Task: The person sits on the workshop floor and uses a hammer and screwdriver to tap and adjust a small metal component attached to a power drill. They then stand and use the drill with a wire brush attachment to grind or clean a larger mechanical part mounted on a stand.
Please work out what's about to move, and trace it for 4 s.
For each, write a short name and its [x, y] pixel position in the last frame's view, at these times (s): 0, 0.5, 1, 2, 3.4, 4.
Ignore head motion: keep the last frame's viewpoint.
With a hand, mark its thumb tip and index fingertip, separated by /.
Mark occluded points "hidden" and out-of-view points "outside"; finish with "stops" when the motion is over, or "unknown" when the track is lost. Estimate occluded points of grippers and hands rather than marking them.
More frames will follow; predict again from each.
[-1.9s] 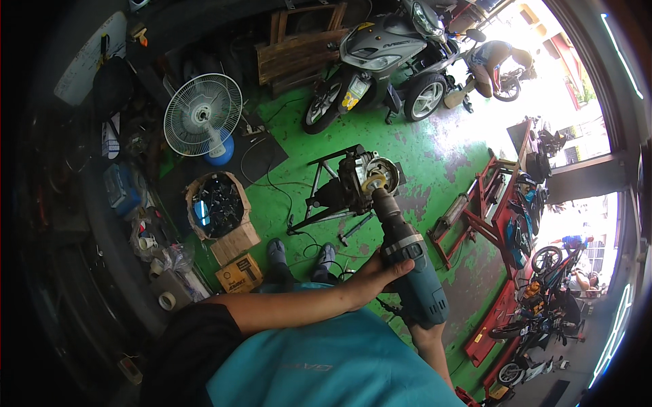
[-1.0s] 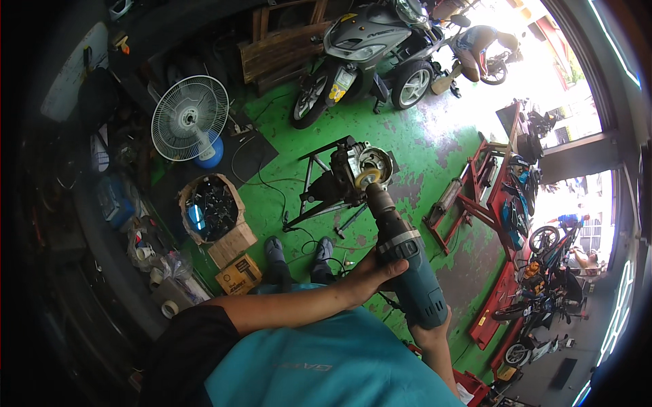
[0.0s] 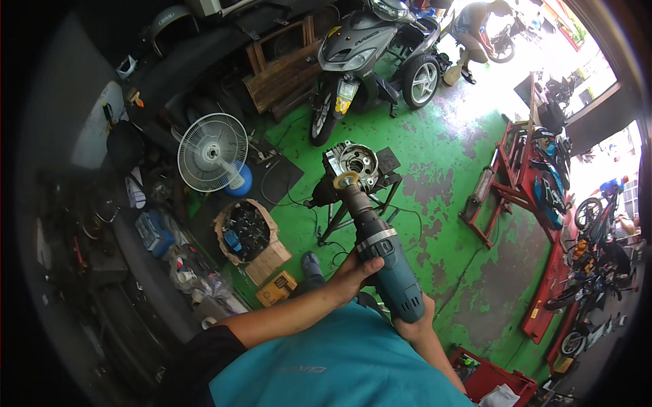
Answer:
teal power drill with wire brush: [380, 249] [388, 244] [403, 240] [404, 235] [437, 157] [404, 142]
left hand: [382, 259]/[388, 237] [392, 254]/[389, 233] [409, 248]/[403, 226] [407, 247]/[407, 219] [441, 172]/[422, 151] [417, 150]/[399, 144]
right hand: [394, 310]/[396, 291] [403, 307]/[401, 287] [395, 301]/[407, 282] [401, 302]/[414, 277] [473, 207]/[460, 188] [446, 155]/[426, 149]

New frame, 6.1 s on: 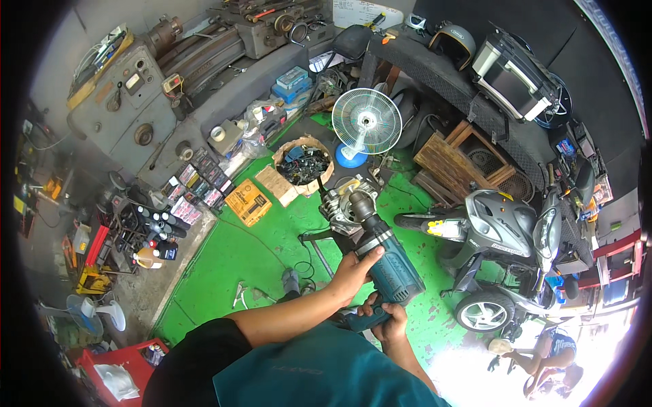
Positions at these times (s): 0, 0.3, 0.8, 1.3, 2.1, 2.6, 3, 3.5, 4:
left hand: [377, 250]/[382, 250] [376, 248]/[383, 251] [378, 247]/[383, 249] [378, 252]/[382, 253] [375, 259]/[378, 258] [376, 264]/[382, 262] [375, 262]/[379, 260] [386, 251]/[389, 251] [382, 249]/[386, 252]

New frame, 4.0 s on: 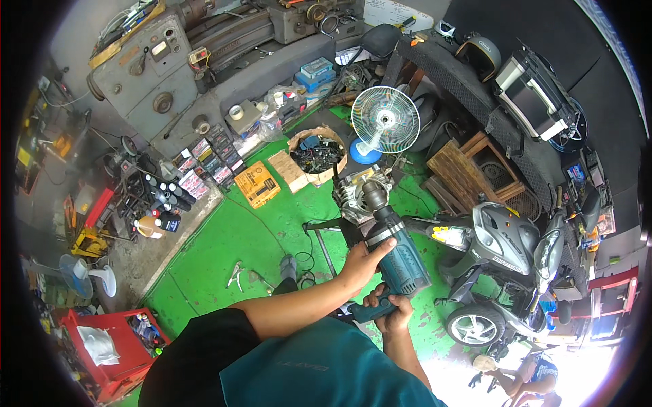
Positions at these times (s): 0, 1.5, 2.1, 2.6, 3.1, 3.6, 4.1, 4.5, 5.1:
left hand: [391, 241]/[393, 245] [390, 241]/[392, 246] [396, 237]/[396, 242] [389, 238]/[391, 244] [383, 240]/[382, 244] [379, 242]/[378, 248] [388, 242]/[387, 246] [383, 238]/[383, 244] [384, 236]/[382, 242]
right hand: [394, 297]/[380, 286] [396, 296]/[382, 286] [399, 293]/[384, 279] [387, 296]/[372, 284] [377, 297]/[363, 287] [372, 299]/[361, 287] [381, 299]/[369, 281] [378, 297]/[366, 282] [377, 296]/[366, 285]

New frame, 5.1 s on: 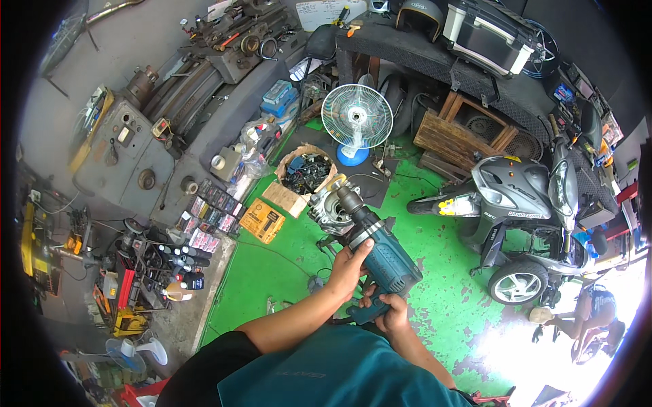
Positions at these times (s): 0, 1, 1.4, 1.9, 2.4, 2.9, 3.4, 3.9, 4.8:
teal power drill with wire brush: [378, 244] [369, 251] [360, 254] [364, 252] [371, 248] [376, 245] [373, 247] [374, 245] [373, 253]
left hand: [368, 240]/[373, 245] [361, 247]/[368, 247] [352, 247]/[360, 244] [354, 245]/[363, 244] [363, 243]/[371, 241] [368, 242]/[373, 238] [365, 243]/[370, 239] [366, 242]/[370, 236] [367, 253]/[370, 246]
right hand: [385, 298]/[372, 290] [364, 310]/[362, 290] [348, 308]/[351, 288] [357, 306]/[358, 285] [370, 302]/[366, 287] [371, 302]/[367, 282] [372, 301]/[366, 289] [376, 300]/[372, 282] [380, 309]/[376, 288]

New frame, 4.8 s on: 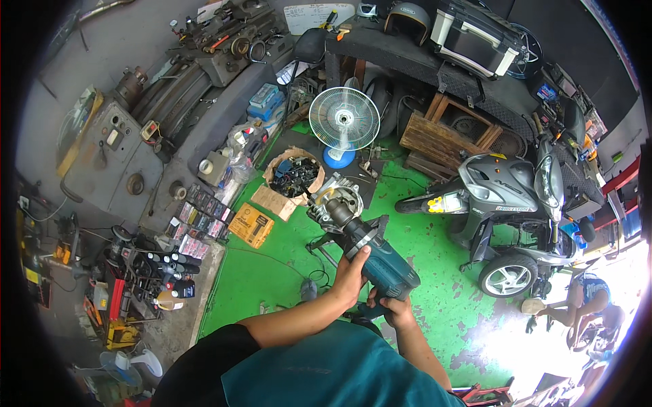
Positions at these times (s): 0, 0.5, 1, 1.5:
teal power drill with wire brush: [372, 249] [365, 254] [357, 259] [353, 256]
left hand: [367, 249]/[369, 243] [357, 253]/[361, 247] [343, 259]/[358, 253] [335, 259]/[355, 251]
right hand: [382, 304]/[376, 284] [378, 307]/[372, 285] [372, 312]/[367, 291] [367, 310]/[368, 287]

